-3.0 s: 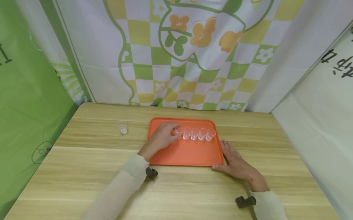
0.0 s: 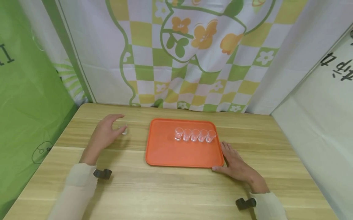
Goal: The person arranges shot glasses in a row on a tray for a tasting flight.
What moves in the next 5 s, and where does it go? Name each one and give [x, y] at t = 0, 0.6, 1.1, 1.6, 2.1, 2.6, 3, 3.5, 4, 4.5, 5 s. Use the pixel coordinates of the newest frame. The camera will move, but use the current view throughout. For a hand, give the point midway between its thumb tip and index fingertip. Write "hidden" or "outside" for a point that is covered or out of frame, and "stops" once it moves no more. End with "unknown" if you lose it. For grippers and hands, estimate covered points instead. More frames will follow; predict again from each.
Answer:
clear shot glass: [124, 129] [124, 129] [123, 128] [123, 128] [125, 128] [129, 128] [134, 127] [144, 129] [152, 130] [160, 133] [164, 133]
left hand: [128, 121] [127, 122] [128, 124] [127, 124] [129, 123] [134, 123] [139, 123] [148, 125] [158, 128] [165, 130] [170, 131]

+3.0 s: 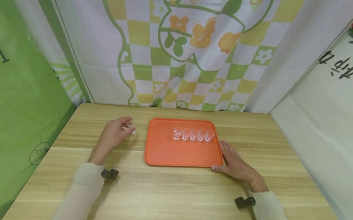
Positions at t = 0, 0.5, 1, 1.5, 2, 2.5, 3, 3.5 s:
clear shot glass: [132, 127] [142, 129] [151, 130] [158, 132] [163, 133] [166, 133] [168, 133] hidden
left hand: [137, 123] [146, 125] [157, 127] [164, 130] [168, 130] [172, 130] [173, 130] unknown

